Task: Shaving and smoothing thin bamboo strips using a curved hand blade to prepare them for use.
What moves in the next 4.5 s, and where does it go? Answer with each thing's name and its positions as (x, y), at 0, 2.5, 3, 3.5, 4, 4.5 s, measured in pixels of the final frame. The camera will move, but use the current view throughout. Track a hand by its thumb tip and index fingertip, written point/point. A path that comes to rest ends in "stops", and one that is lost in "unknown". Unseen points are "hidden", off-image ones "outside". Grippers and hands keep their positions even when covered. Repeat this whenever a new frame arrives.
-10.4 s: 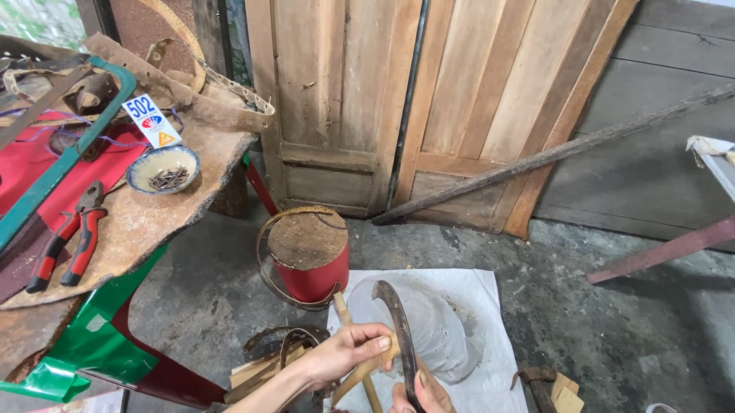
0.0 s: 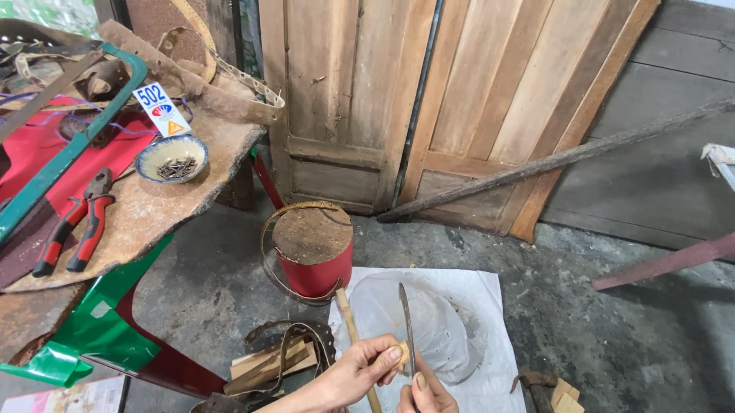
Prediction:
curved hand blade: hidden (411, 341) (397, 347) (384, 353) (442, 342) (439, 342)
thin flat bamboo strip: (388, 361) (384, 349) (354, 357) (377, 353) (398, 350) (401, 357)
left hand: (400, 348)/(398, 370) (389, 336)/(381, 340) (384, 353)/(358, 367) (369, 355)/(343, 359) (355, 348)/(333, 354) (385, 388)/(391, 348)

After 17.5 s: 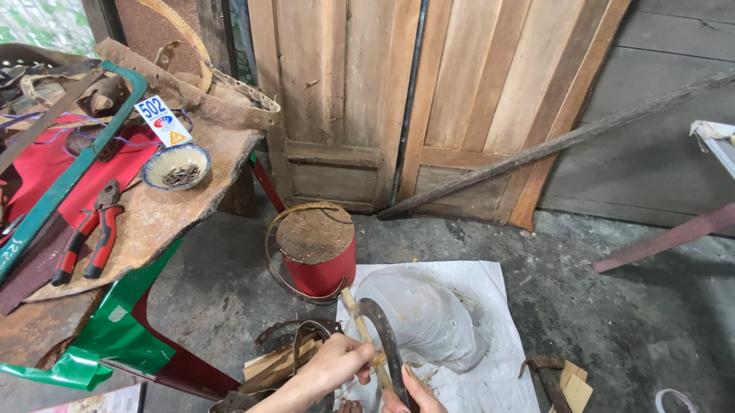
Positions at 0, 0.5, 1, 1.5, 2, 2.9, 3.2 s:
thin flat bamboo strip: (374, 360) (383, 361) (382, 367) (380, 370) (385, 370) stops
left hand: (369, 352)/(363, 381) (379, 350)/(379, 378) (383, 330)/(364, 359) (391, 325)/(373, 368) (395, 320)/(380, 359) (391, 322)/(376, 354) (385, 322)/(377, 357)

